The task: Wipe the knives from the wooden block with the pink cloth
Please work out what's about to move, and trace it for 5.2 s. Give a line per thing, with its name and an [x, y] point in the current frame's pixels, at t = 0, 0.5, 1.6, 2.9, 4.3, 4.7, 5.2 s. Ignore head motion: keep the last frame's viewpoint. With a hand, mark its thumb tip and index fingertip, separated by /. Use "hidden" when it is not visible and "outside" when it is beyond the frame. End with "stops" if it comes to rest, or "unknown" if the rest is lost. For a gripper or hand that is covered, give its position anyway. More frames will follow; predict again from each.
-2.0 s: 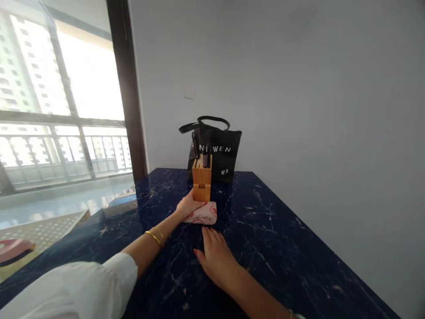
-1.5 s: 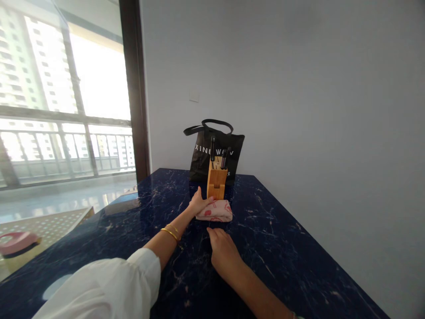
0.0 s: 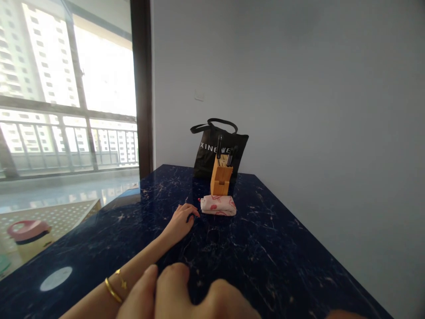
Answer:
cleaver with black handle: hidden hidden [221, 141] [184, 203] [181, 202] [183, 203] [188, 208]
pink patterned cloth: [218, 206] [218, 206] [218, 206] [218, 206] [219, 206] [227, 207] [222, 208]
left hand: [191, 217]/[200, 217] [188, 217]/[196, 217] [190, 219]/[198, 220] [173, 200]/[183, 210] [170, 208]/[171, 211] [175, 210]/[175, 214] [177, 213]/[176, 222]

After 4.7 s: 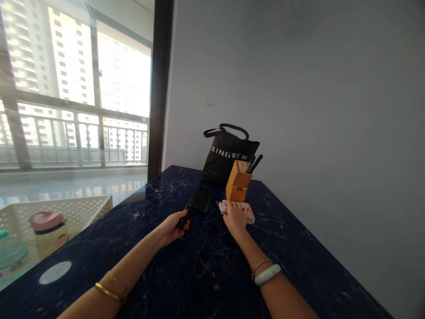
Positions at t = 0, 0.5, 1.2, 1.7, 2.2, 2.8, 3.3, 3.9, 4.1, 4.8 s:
cleaver with black handle: [197, 204] [201, 210] [187, 214] [188, 216] [190, 219] [194, 215] [191, 218] [186, 219] stops
pink patterned cloth: [239, 212] [235, 212] [209, 204] [206, 205] [211, 211] [220, 208] [223, 204] [202, 223] [205, 227] [201, 224]
left hand: [188, 211]/[188, 214] [190, 214]/[189, 223] [191, 214]/[186, 223] [191, 213]/[189, 221] [191, 216]/[191, 223] [185, 220]/[181, 227] [181, 229]/[179, 228] stops
right hand: [228, 212]/[226, 206] [224, 209]/[222, 203] [197, 203]/[196, 206] [194, 207]/[191, 208] [198, 213]/[198, 215] [209, 201]/[209, 202] [208, 202]/[206, 202] [191, 214]/[186, 214] [194, 216]/[189, 217] [191, 214]/[185, 214]

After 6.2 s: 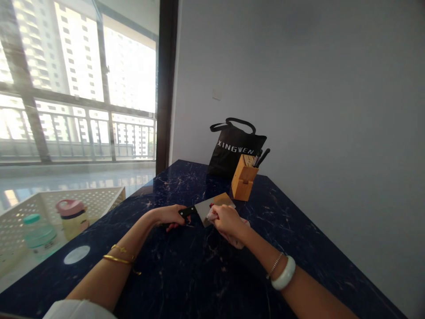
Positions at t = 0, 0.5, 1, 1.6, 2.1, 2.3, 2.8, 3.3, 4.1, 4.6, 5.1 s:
cleaver with black handle: [207, 209] [206, 211] [205, 212] [203, 214] [199, 214] [198, 216] [197, 214] [200, 213] [205, 212] stops
pink patterned cloth: [228, 232] [243, 215] [239, 216] [228, 220] [210, 224] [213, 229] [211, 226] [219, 238] [231, 239] [241, 222] [232, 223]
right hand: [218, 218]/[214, 218] [234, 205]/[234, 204] [221, 201]/[225, 201] [215, 203]/[215, 202] [198, 205]/[195, 206] [200, 208]/[198, 208] [199, 206]/[197, 206] [205, 215]/[202, 216] [219, 217]/[216, 218] [226, 206]/[228, 207] unknown

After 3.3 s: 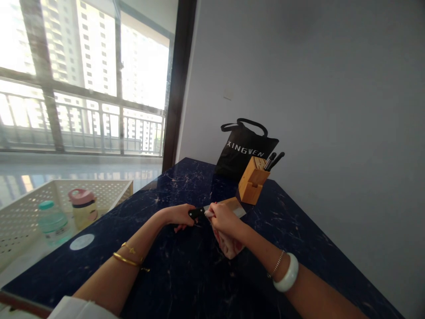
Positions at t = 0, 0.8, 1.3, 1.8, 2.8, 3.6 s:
pink patterned cloth: [228, 241] [239, 244] [249, 226] [240, 227] [218, 230] [216, 223]
right hand: [213, 216]/[211, 217] [227, 219]/[224, 220] [234, 208]/[236, 210] unknown

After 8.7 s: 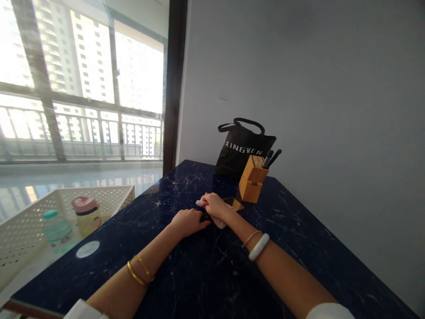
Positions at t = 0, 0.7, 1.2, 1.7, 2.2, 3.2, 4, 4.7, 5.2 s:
cleaver with black handle: [209, 217] [217, 221] [219, 209] [217, 210] [219, 208] [224, 206] [220, 207] stops
pink patterned cloth: [217, 218] [234, 229] [232, 229] [227, 219] [236, 207] [223, 235] [226, 244] [233, 234] [248, 231]
left hand: [210, 221]/[198, 221] [216, 230]/[217, 228] [212, 231]/[215, 222] [214, 232]/[215, 225] [214, 231]/[215, 224] [205, 226]/[205, 226] [205, 229]/[209, 224] [203, 228]/[209, 217] [204, 227]/[210, 217]
right hand: [208, 206]/[205, 208] [222, 208]/[219, 210] [222, 207]/[219, 204] [220, 198]/[218, 196] [231, 190]/[230, 190] [214, 214]/[211, 210] [216, 219]/[214, 218] [225, 209]/[224, 209] [238, 214]/[236, 211]

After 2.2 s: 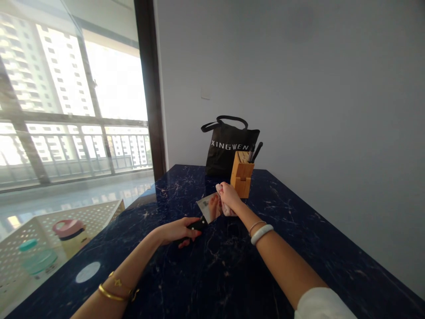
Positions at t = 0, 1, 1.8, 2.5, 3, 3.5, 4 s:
cleaver with black handle: [207, 210] [211, 207] [207, 209] [206, 211] [206, 212] [205, 210] [198, 214]
pink patterned cloth: [227, 206] [214, 237] [218, 245] [225, 234] [240, 228] [234, 210] [207, 219]
left hand: [203, 234]/[205, 227] [193, 231]/[194, 230] [193, 234]/[199, 228] [191, 233]/[199, 220] [192, 232]/[200, 220] [191, 232]/[198, 219] [193, 231]/[198, 226]
right hand: [220, 189]/[219, 189] [203, 216]/[200, 213] [205, 222]/[203, 221] [215, 210]/[214, 210] [229, 212]/[227, 209] [227, 193]/[226, 193] [198, 203]/[196, 200]

